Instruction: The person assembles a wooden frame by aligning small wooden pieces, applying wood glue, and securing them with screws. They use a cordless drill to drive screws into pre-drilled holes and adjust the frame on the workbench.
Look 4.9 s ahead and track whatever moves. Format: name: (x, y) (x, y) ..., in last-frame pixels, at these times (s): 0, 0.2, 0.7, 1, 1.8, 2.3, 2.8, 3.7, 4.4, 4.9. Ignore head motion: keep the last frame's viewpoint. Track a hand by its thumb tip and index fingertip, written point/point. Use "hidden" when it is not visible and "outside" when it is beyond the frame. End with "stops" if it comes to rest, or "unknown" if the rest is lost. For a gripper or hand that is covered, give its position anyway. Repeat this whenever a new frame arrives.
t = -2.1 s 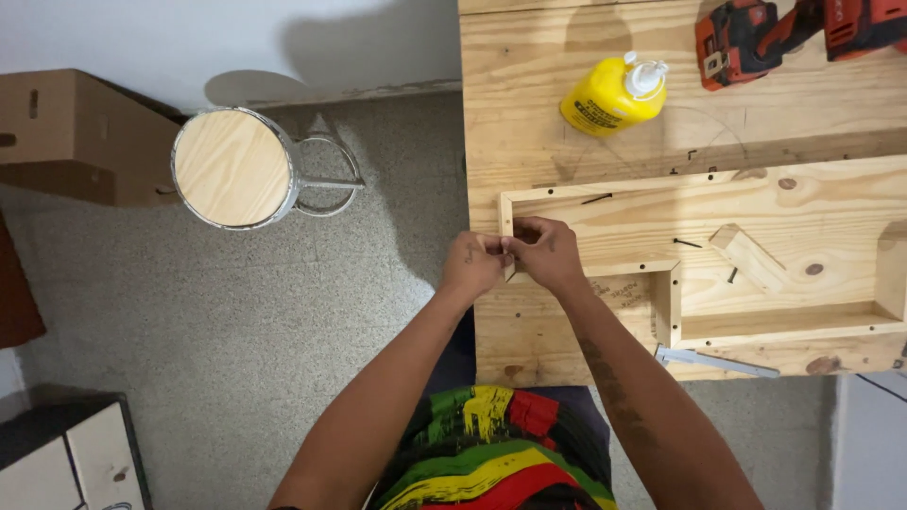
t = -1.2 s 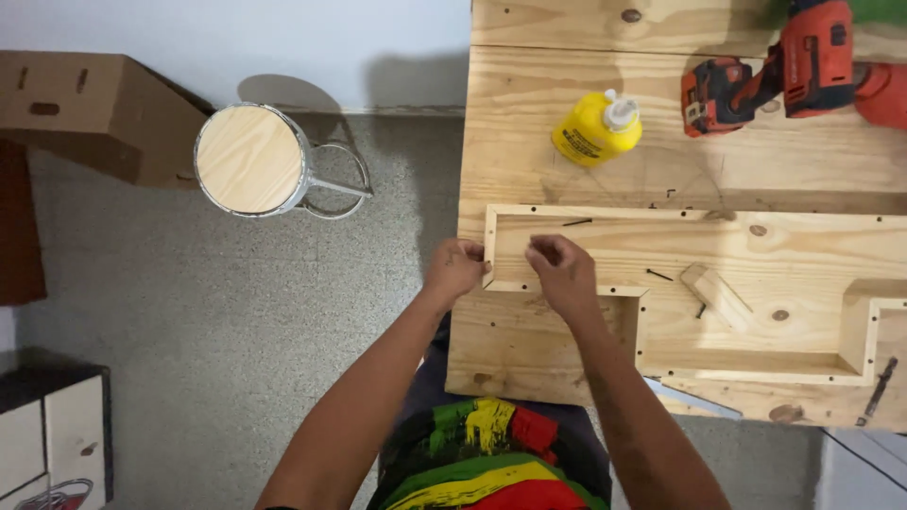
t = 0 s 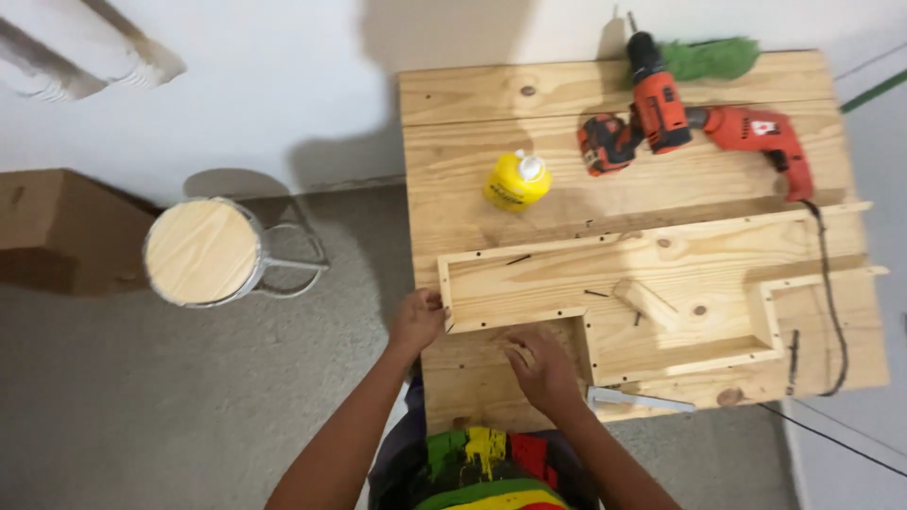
red corded drill: (758, 135) (758, 135) (758, 135) (758, 135) hidden hidden (542, 314) (421, 303) (430, 298) (456, 297)
left hand: (454, 307)/(446, 294) (450, 310)/(455, 302) (453, 294)/(441, 287) (456, 275)/(441, 271) (455, 283)/(438, 276) (451, 285)/(439, 282) (450, 290)/(441, 298) (442, 296)/(426, 312) (436, 302)/(431, 308) (443, 291)/(434, 298)
right hand: (508, 348)/(508, 335) (537, 369)/(537, 358) (649, 266)/(643, 254) (643, 217)/(633, 207) unknown

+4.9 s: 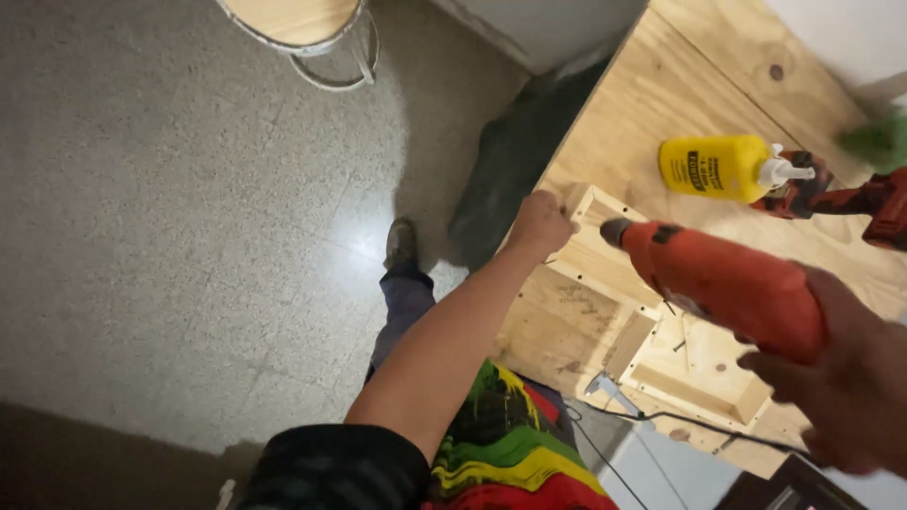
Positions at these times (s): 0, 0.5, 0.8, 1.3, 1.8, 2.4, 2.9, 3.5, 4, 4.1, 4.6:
red corded drill: (723, 286) (685, 309) (647, 289) (653, 287) outside outside (881, 265) (877, 265) (870, 260) stops
small mitred wooden block: (697, 344) (697, 344) (697, 344) (697, 344) (697, 344) (697, 344) (697, 344) (697, 344) (697, 344) (688, 338) (738, 339)
left hand: (581, 227)/(565, 226) (583, 232)/(565, 223) (568, 229)/(561, 225) (571, 234)/(563, 233) (575, 223)/(571, 213) (583, 228)/(560, 206) (582, 226)/(553, 201) (590, 227)/(560, 204) (570, 225)/(550, 205) (565, 225)/(547, 206) (582, 229)/(566, 212)
right hand: (748, 359)/(767, 273) (711, 375)/(730, 305) (683, 361)/(687, 286) (693, 353)/(688, 281) outside outside/(889, 325) (903, 289)/(852, 285) (880, 288)/(857, 290) (712, 317)/(705, 306) (691, 317)/(686, 301) (723, 347)/(752, 330)

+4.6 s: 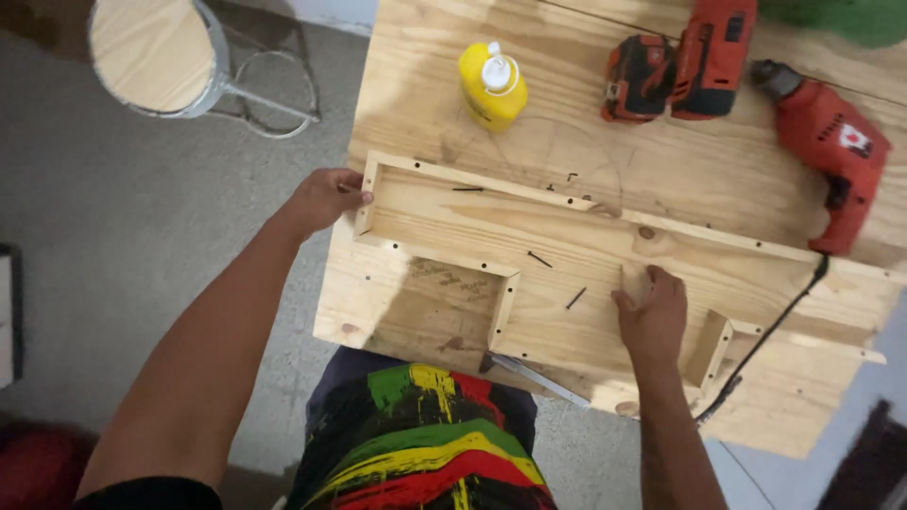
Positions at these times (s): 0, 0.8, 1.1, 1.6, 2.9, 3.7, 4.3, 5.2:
orange and black cordless drill: (694, 68) (694, 68) (694, 68) (694, 68) (694, 68) (694, 68) (694, 68) (542, 247)
small mitred wooden block: (636, 283) (623, 300) (623, 300) (623, 300) (623, 300) (623, 300) (623, 300) hidden
black screw: (540, 259) (553, 245) (367, 197) (370, 180) stops
black screw: (469, 188) (469, 188) (469, 188) (469, 188) (345, 215) (366, 210) (357, 216) (357, 216)
right hand: (619, 296)/(651, 269) (547, 261)/(548, 242) (379, 196)/(387, 183) (368, 182)/(371, 175) (362, 221)/(358, 216) (372, 224)/(383, 203) (669, 75)/(774, 33) (481, 249)/(477, 259)

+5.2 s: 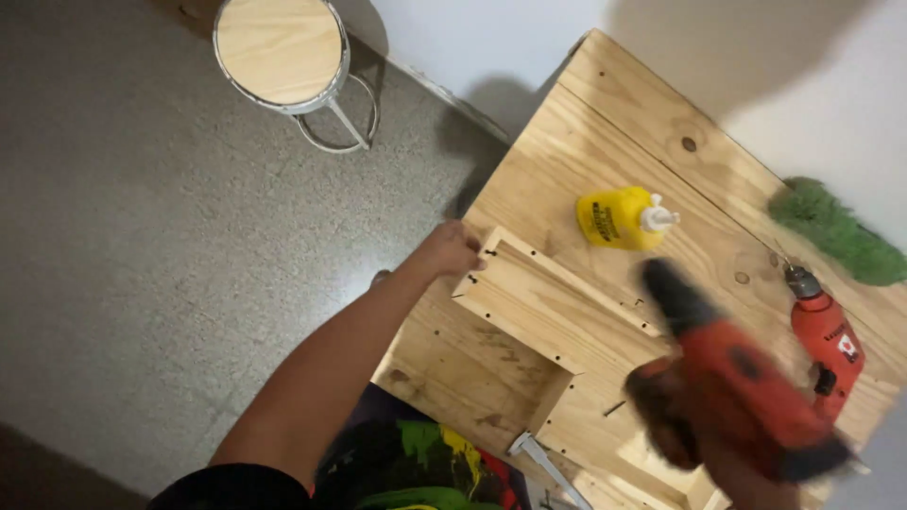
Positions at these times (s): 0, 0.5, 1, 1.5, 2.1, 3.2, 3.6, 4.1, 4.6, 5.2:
orange and black cordless drill: (730, 390) (567, 306) (551, 299) (558, 298) (558, 298) (534, 282) (545, 294) (549, 300) (533, 291) (531, 293)
left hand: (486, 266)/(477, 255) (484, 266)/(464, 260) (481, 269)/(450, 247) (468, 254)/(488, 221) (471, 259)/(492, 220) (480, 265)/(498, 226) (480, 271)/(498, 229) (479, 271)/(496, 228) (478, 273)/(496, 229) (475, 264)/(496, 226)
right hand: (668, 372)/(660, 379) (530, 324)/(537, 323) (519, 315)/(523, 315) (523, 313)/(532, 313) (529, 313)/(538, 303) (506, 292)/(514, 301) (511, 311)/(525, 314) (519, 324)/(529, 323) (507, 304)/(517, 302) (514, 304)/(513, 287)

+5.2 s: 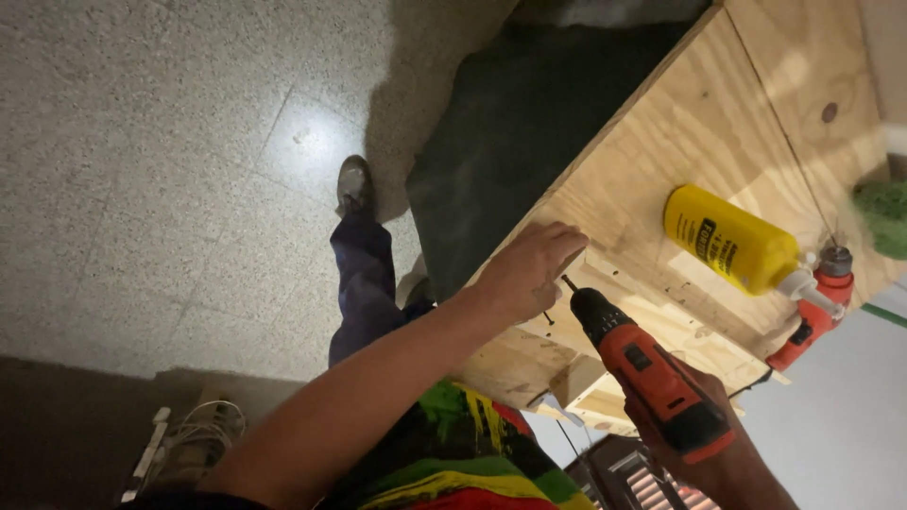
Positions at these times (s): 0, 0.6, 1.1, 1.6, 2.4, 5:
orange and black cordless drill: (652, 380) (676, 419) (648, 454) (642, 438) (638, 423) hidden
left hand: (554, 283)/(589, 240) (564, 285)/(587, 231) (565, 296)/(557, 284) (562, 301)/(548, 282) (561, 290)/(553, 262) (550, 281)/(550, 260)
right hand: (634, 398)/(629, 367) (645, 435)/(663, 468) (609, 464)/(606, 429) (608, 456)/(612, 419) (607, 446)/(617, 455) unknown

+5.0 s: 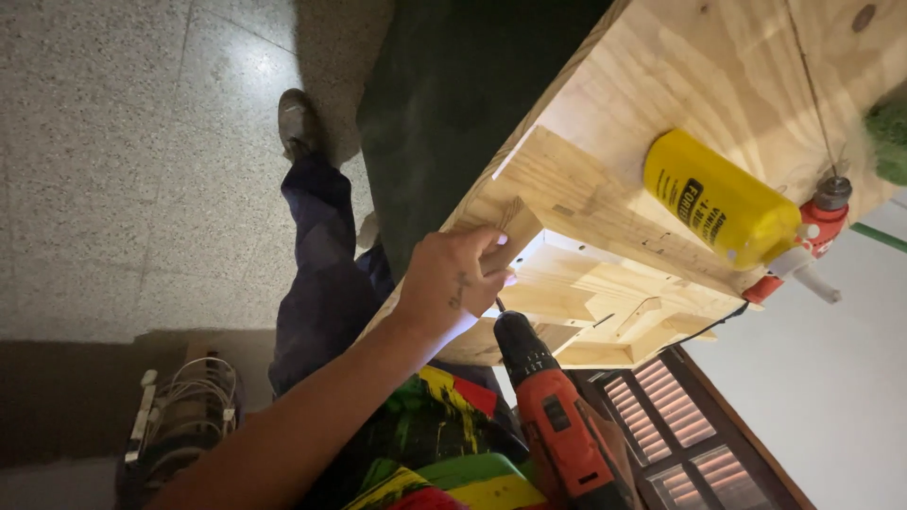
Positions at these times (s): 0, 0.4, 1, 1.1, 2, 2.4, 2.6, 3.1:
orange and black cordless drill: hidden hidden hidden (565, 405) (574, 472) (506, 444) (498, 450) (497, 455)
left hand: (504, 269)/(504, 241) (509, 271)/(504, 236) (514, 266)/(511, 233) (511, 264)/(508, 229) (509, 285)/(470, 305) (453, 299)/(450, 289) (442, 318)/(450, 319) (465, 256)/(470, 230)

